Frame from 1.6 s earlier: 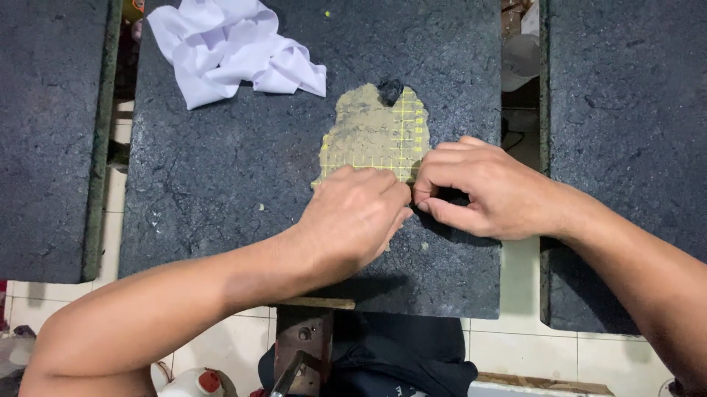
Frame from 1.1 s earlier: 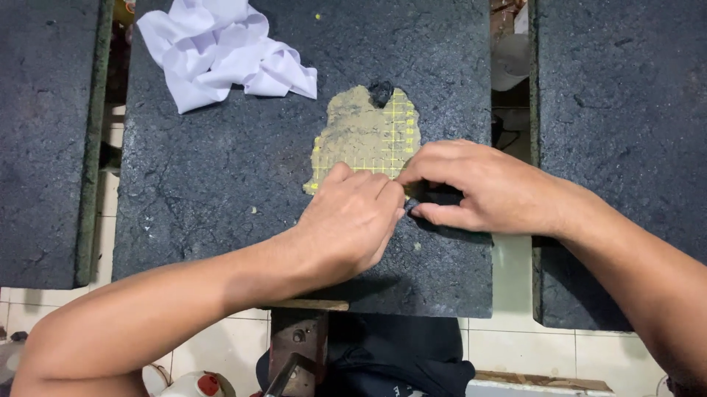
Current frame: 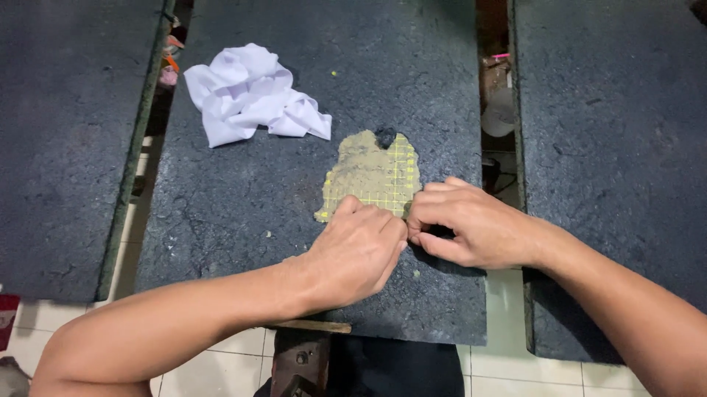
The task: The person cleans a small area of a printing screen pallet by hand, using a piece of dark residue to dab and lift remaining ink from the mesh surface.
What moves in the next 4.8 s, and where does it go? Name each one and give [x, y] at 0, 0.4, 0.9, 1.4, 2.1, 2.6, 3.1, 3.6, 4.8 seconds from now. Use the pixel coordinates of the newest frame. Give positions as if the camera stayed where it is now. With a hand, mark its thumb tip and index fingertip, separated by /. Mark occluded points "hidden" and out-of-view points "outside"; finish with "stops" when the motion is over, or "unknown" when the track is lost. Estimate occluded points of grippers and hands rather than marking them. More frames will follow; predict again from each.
dark lump of ink residue: [384, 138] [384, 138] [384, 138] [387, 139] [410, 197] [417, 202] [422, 159] [410, 127] [400, 135]
left hand: [401, 241]/[395, 242] [402, 243]/[396, 243] [399, 237]/[394, 236] [394, 254]/[403, 231] [404, 239]/[391, 231] [404, 233]/[389, 237] [375, 140]/[411, 140] [392, 150]/[414, 120] [399, 148]/[395, 123]
right hand: [415, 237]/[425, 244] [413, 244]/[428, 250] [431, 194]/[426, 194] [388, 146]/[397, 118] [413, 196]/[394, 182] [418, 208]/[412, 189] [426, 164]/[409, 134] [421, 124]/[410, 117] [417, 140]/[405, 118]

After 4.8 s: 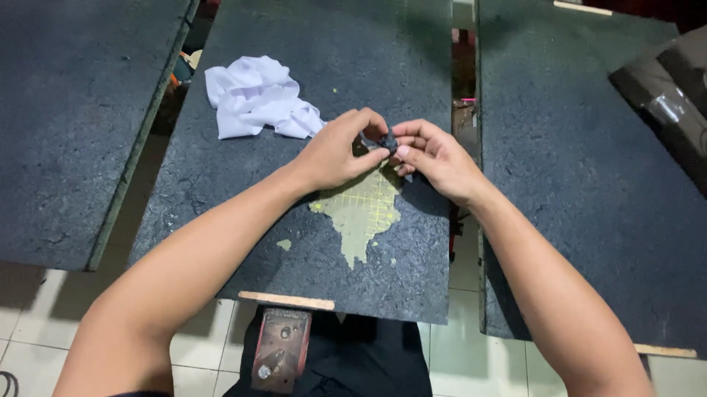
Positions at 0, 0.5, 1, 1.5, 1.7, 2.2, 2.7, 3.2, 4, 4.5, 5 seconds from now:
dark lump of ink residue: [388, 143] [390, 140] [389, 139] [384, 140] [378, 135] [377, 135] [376, 136] [388, 142] [410, 138] [403, 141] [402, 142]
left hand: [386, 154]/[384, 133] [384, 150]/[391, 129] [385, 153]/[393, 129] [382, 147]/[389, 132] [383, 143]/[385, 129] [384, 134]/[387, 129] [374, 138]/[383, 132] [389, 146]/[397, 135] [375, 126]/[401, 126] [383, 133]/[401, 135] [385, 137]/[401, 135]
right hand: [400, 150]/[392, 132] [408, 144]/[402, 133] [408, 141]/[405, 137] [408, 144]/[400, 141] [405, 150]/[392, 134] [401, 156]/[384, 135] [401, 157]/[386, 139] [393, 156]/[389, 132] [416, 146]/[413, 113] [413, 143]/[403, 129] [404, 151]/[408, 131]

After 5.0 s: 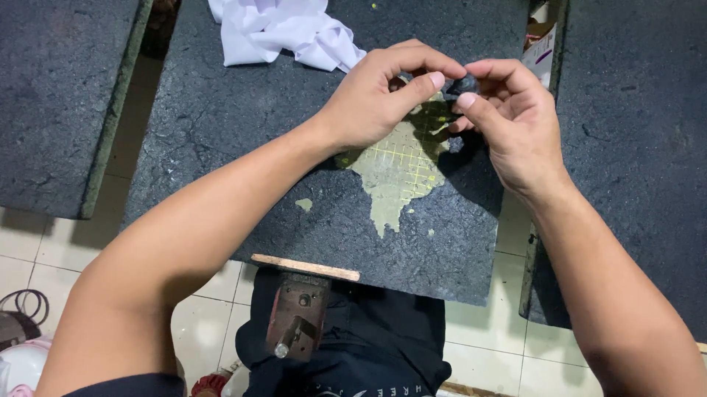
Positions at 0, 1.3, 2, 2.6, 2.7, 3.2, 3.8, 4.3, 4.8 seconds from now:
dark lump of ink residue: [463, 86] [472, 79] [469, 80] [461, 84] [460, 83] [459, 85] [469, 82] [474, 89] [441, 78]
left hand: [441, 78]/[463, 76] [433, 106]/[476, 86] [432, 90]/[471, 57] [433, 90]/[469, 68] [433, 91]/[468, 68] [435, 91]/[469, 68] [435, 106]/[476, 65] [444, 105]/[474, 48] [438, 91]/[449, 63]
right hand: [460, 98]/[468, 71] [481, 82]/[483, 76] [481, 83]/[494, 72] [470, 91]/[477, 58] [469, 92]/[474, 61] [471, 89]/[476, 64] [482, 80]/[486, 78] [488, 75]/[490, 84] [471, 88]/[466, 81]

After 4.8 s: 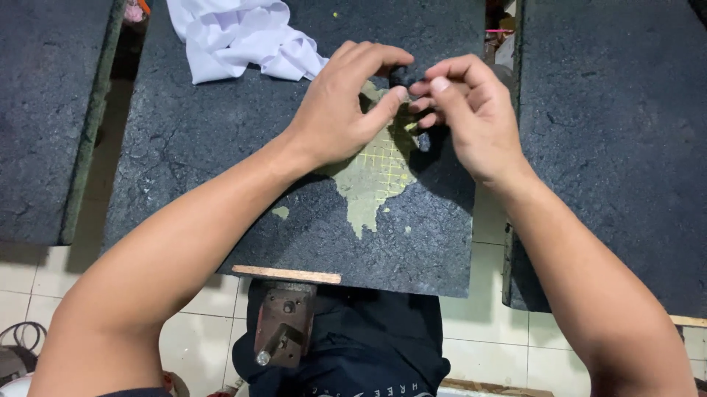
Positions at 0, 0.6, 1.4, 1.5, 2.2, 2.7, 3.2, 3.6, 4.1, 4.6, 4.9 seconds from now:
dark lump of ink residue: [402, 78] [379, 88] [398, 123] stops
left hand: [400, 90]/[408, 63] [387, 93]/[396, 58] [393, 121]/[424, 89] [403, 113]/[427, 78] [416, 94]/[410, 98] [435, 95]/[417, 106] [419, 96]/[420, 98] [417, 97]/[418, 94] [416, 105]/[415, 102] [422, 91]/[420, 91] [429, 90]/[417, 87]
right hand: [433, 85]/[428, 79] [396, 154]/[384, 128] [431, 110]/[433, 107] [433, 98]/[431, 97] [440, 102]/[439, 93] [449, 94]/[448, 88] [452, 101]/[447, 95] [443, 100]/[441, 100] [440, 95]/[439, 95] [445, 82]/[445, 83] [440, 83]/[439, 85]

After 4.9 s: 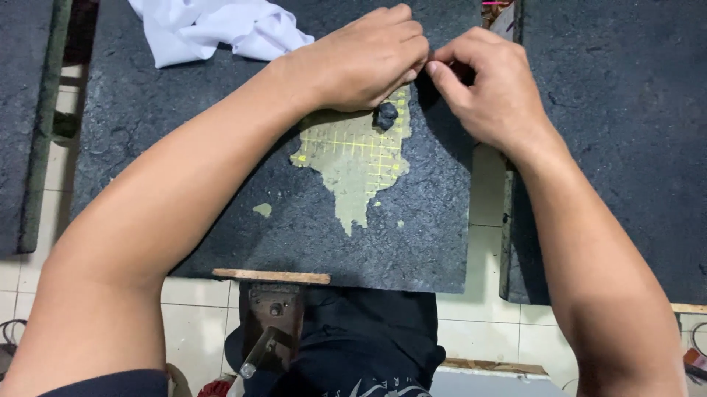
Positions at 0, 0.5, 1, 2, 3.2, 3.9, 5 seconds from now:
left hand: [421, 71]/[409, 68] [408, 83]/[418, 61] [411, 76]/[407, 69] [418, 62]/[409, 61] [399, 68]/[405, 54] [409, 69]/[398, 61] [383, 87]/[376, 65]
right hand: [433, 63]/[432, 66] [435, 62]/[433, 67] [437, 65]/[439, 70] [429, 64]/[430, 69] [411, 55]/[418, 64] [435, 34]/[431, 37] [385, 113]/[392, 96]

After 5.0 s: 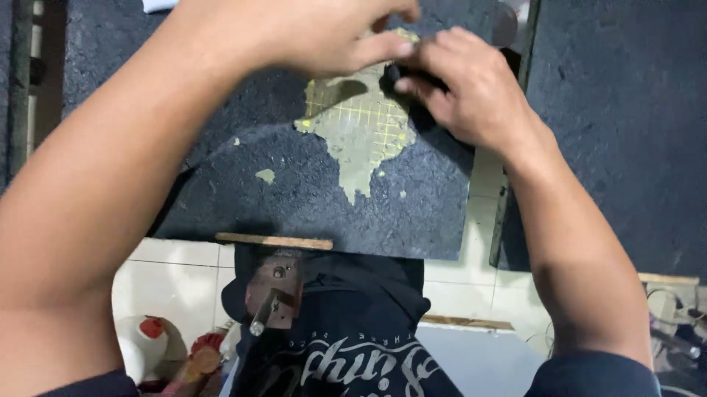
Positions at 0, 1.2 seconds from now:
dark lump of ink residue: [392, 76] [393, 54]
left hand: [401, 54]/[394, 29] [411, 33]/[383, 51]
right hand: [399, 82]/[408, 63] [395, 87]/[418, 15]

